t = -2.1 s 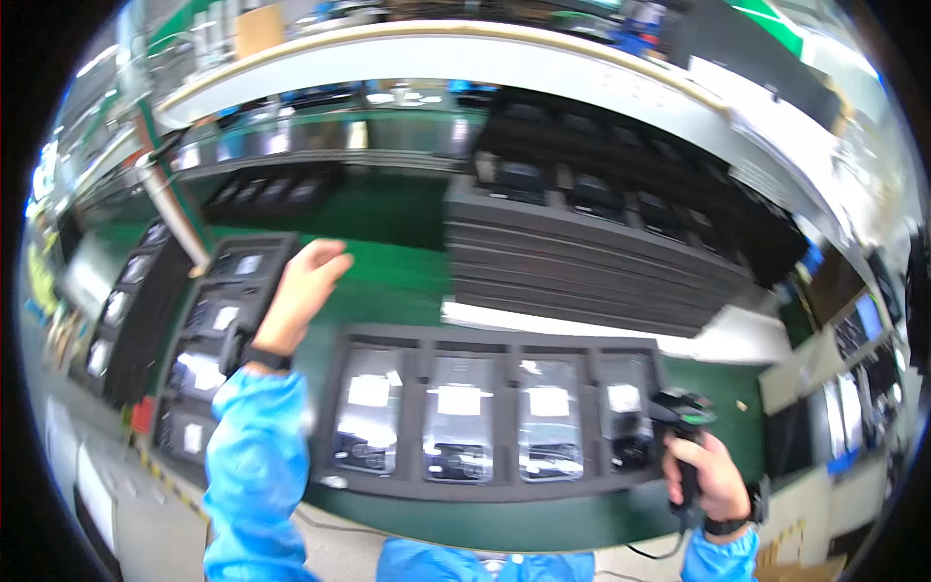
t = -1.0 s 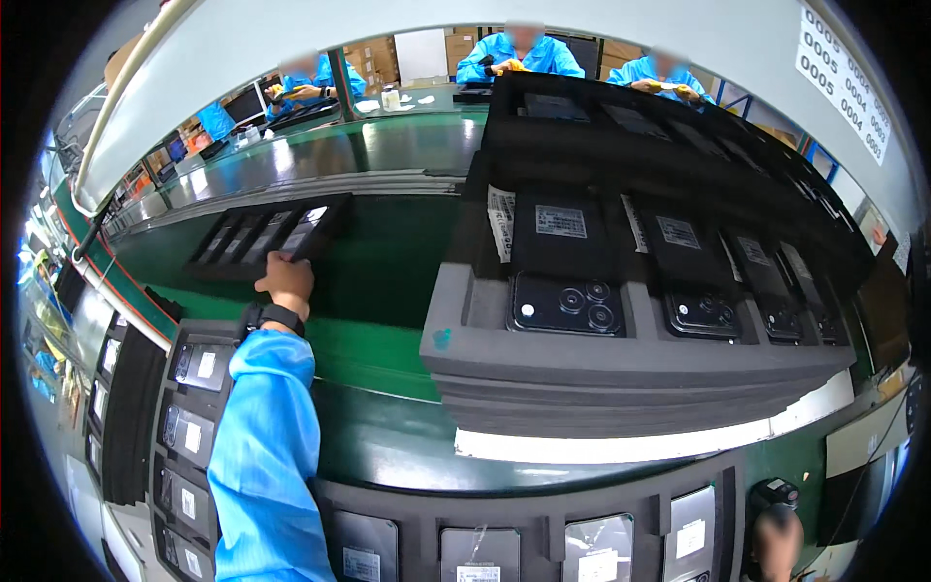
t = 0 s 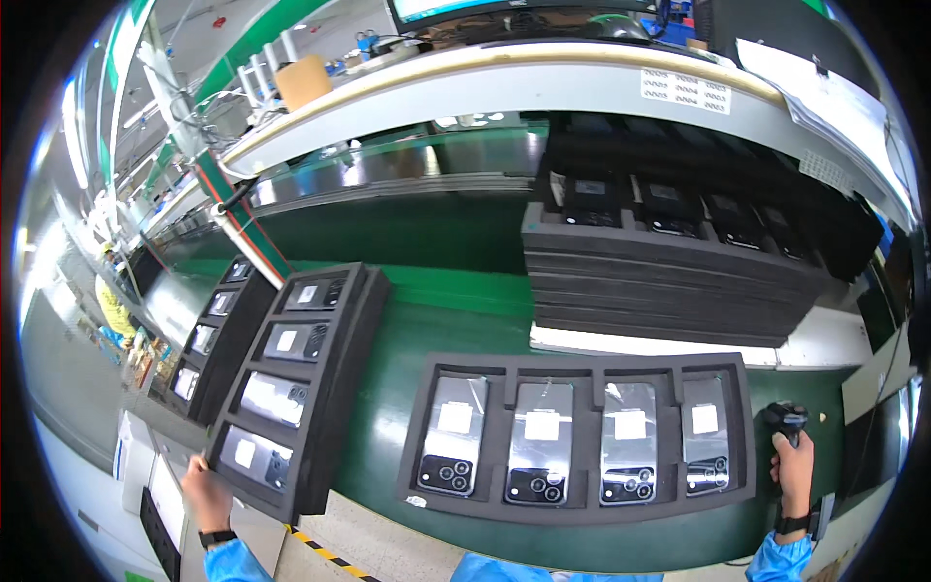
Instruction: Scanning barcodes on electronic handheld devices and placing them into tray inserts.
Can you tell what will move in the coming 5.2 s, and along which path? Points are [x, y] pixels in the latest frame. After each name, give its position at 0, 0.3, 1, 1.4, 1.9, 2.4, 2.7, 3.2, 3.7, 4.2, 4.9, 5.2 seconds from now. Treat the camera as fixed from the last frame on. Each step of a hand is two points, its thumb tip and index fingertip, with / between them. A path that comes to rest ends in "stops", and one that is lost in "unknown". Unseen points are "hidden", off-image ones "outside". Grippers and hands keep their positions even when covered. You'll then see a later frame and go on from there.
black handheld barcode scanner: [787, 426] [785, 431] [774, 434] [774, 434] [774, 434] [774, 434] [774, 434] [774, 434] [778, 431] [681, 465] [679, 438] [782, 414]
dark smartphone in plastic film: [706, 434] [706, 434] [701, 460] [703, 455] [699, 451] [695, 446] [691, 446] [693, 441] [689, 426] stops
dark smartphone in plastic film: [628, 441] [628, 441] [628, 441] [628, 441] [628, 441] [628, 441] [628, 441] [628, 441] [628, 441] [609, 446] [620, 453] [617, 450]
white printed label: hidden hidden hidden hidden hidden [807, 421] [737, 446] hidden hidden hidden hidden hidden
left hand: [203, 472]/[200, 471] [208, 424]/[208, 418] [716, 436]/[719, 403] [736, 418]/[730, 394] [730, 397]/[727, 382] [725, 395]/[727, 376] [719, 392]/[726, 371] [726, 399]/[720, 372] [698, 409]/[700, 378] [634, 401]/[643, 379] [649, 398]/[640, 382] [658, 387]/[643, 363]
right hand: [778, 436]/[779, 436] [779, 440]/[782, 440] [883, 422]/[891, 418] unknown

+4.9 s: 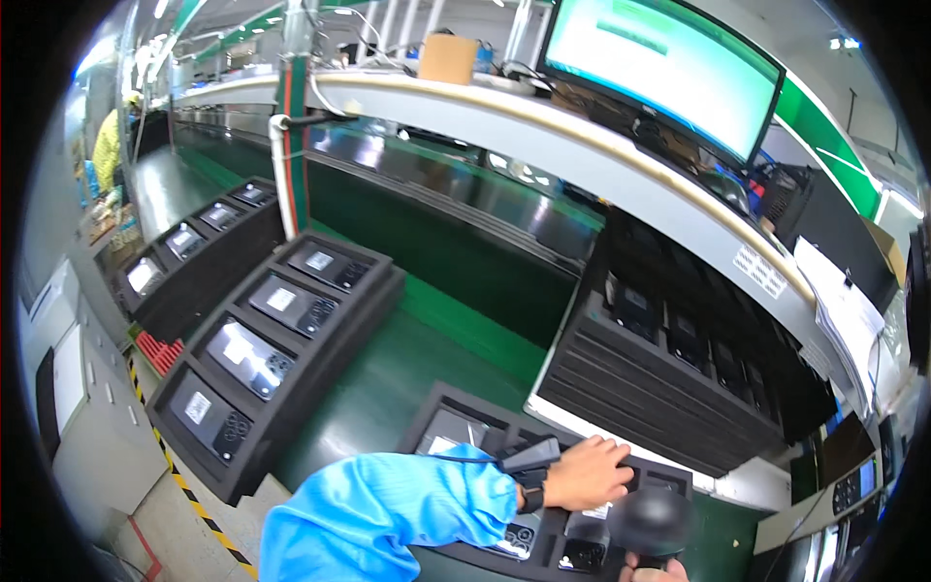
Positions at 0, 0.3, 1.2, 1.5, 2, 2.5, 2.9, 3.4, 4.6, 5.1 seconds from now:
black handheld barcode scanner: [653, 531] [723, 532] [713, 552] stops
white printed label: hidden hidden hidden hidden hidden hidden hidden [843, 529] [621, 538] hidden
right hand: [635, 571]/[627, 565] [706, 552]/[709, 541] unknown

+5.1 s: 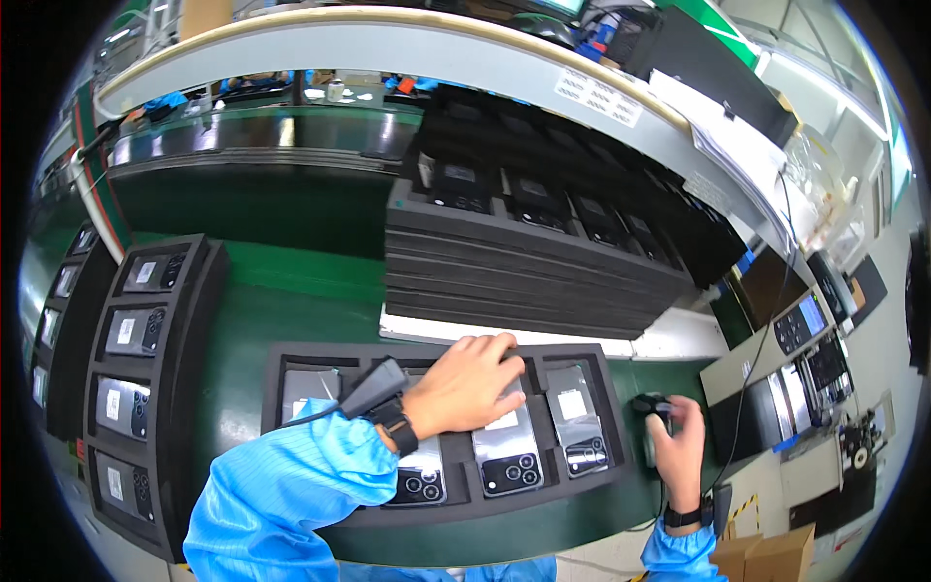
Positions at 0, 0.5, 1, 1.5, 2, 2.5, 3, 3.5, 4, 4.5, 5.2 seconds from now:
black handheld barcode scanner: [655, 418] [669, 416] [475, 456] [665, 416] [659, 408] [646, 408] [642, 415] [632, 413] stops
dark smartphone in plastic film: [417, 466] [417, 466] [417, 466] [410, 451] [405, 451] [404, 446] [387, 442] [381, 401] [375, 423] [393, 400] [396, 409]
white printed label: hidden hidden hidden hidden hidden hidden hidden hidden [808, 373] [800, 383] [752, 408]
left hand: [520, 398]/[515, 370] [439, 385]/[434, 375] [437, 377]/[438, 370] [446, 387]/[440, 378] [432, 378]/[422, 366] [431, 383]/[420, 372] [416, 389]/[408, 377] [408, 387]/[394, 375] [392, 388]/[382, 378] [401, 382]/[397, 370] [405, 380]/[404, 370]
right hand: [656, 419]/[675, 400] [661, 413]/[649, 405] [461, 477]/[451, 471] [657, 428]/[654, 413] [652, 422]/[656, 422] [640, 420]/[645, 420] [638, 425]/[648, 425] [632, 421]/[640, 418] [643, 420]/[676, 392] [790, 374]/[779, 367] [737, 410]/[731, 404]

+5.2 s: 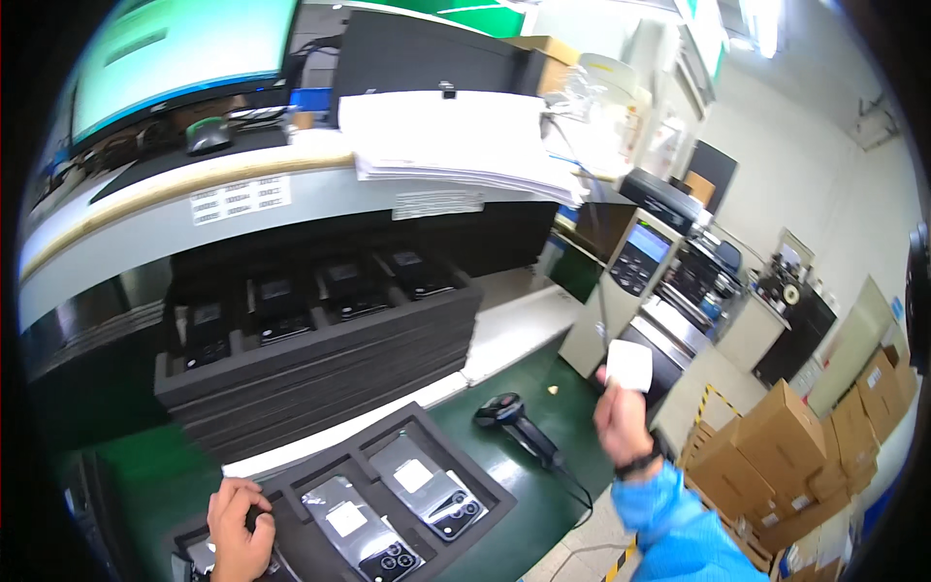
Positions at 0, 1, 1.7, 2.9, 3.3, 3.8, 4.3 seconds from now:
black handheld barcode scanner: [515, 425] [525, 406] outside [505, 413] stops
foam phone tray with white corner sticker: [313, 546] [313, 546] [313, 546] [313, 546] [331, 529] [328, 530] [329, 505]
dark smartphone in plastic film: [266, 550] [304, 576] [289, 542] stops
dark smartphone in plastic film: outside outside outside outside outside outside [237, 568]
white printed label: [628, 365] [338, 561] stops
left hand: [263, 520]/[259, 512] [293, 506]/[264, 475] [176, 523]/[177, 504] [213, 550]/[164, 503] [209, 553]/[177, 517] [236, 540]/[191, 510] [226, 511]/[183, 481]
right hand: [616, 371]/[606, 368] [534, 427]/[541, 401] outside [505, 432]/[516, 417] [456, 465]/[463, 446] [471, 437]/[468, 438] [468, 409]/[462, 416]

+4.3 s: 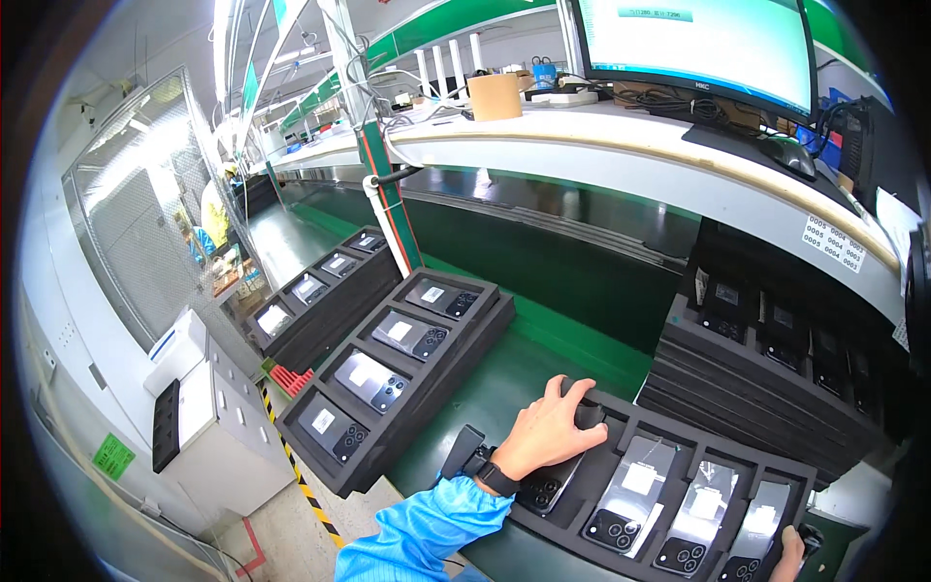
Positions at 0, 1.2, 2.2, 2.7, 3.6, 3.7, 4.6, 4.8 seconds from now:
foam phone tray with white corner sticker: [672, 498] [658, 501] [658, 501] [667, 505] [797, 394] [805, 373] [793, 333] [784, 336]
dark smartphone in plastic film: [557, 466] [549, 413] [544, 466] [707, 282] stops
white printed label: hidden hidden [567, 487] [714, 303] stops
left hand: [600, 430]/[586, 381] [549, 393]/[560, 377] [586, 421]/[582, 384] [563, 457]/[564, 393] [594, 408]/[597, 337] [649, 373]/[647, 315] [617, 299]/[659, 318] [620, 319]/[650, 335]

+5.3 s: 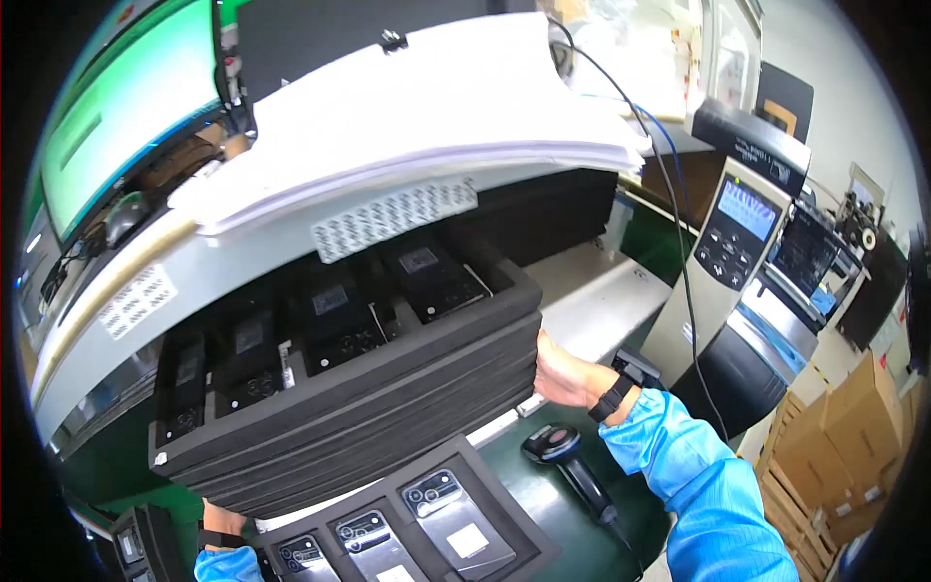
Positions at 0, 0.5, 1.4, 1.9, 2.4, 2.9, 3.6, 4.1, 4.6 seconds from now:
black handheld barcode scanner: [567, 463] [567, 463] [567, 463] [567, 463] [562, 454] [534, 575] [596, 460] [598, 478] [598, 478]
foam phone tray with white corner sticker: [305, 342] [422, 273] [583, 205] [562, 211] stops
stack of black foam trays: [356, 429] [449, 378] [578, 284] [561, 299] stops
left hand: [210, 449]/[234, 437] [278, 411]/[310, 400] [451, 286]/[466, 288] unknown
right hand: [528, 315]/[488, 339] [635, 366]/[619, 361] [605, 397]/[600, 398] [613, 394]/[606, 392] [567, 465]/[578, 458] [541, 580]/[542, 573] [593, 474]/[602, 455] [549, 335]/[572, 277] [535, 219]/[559, 193]

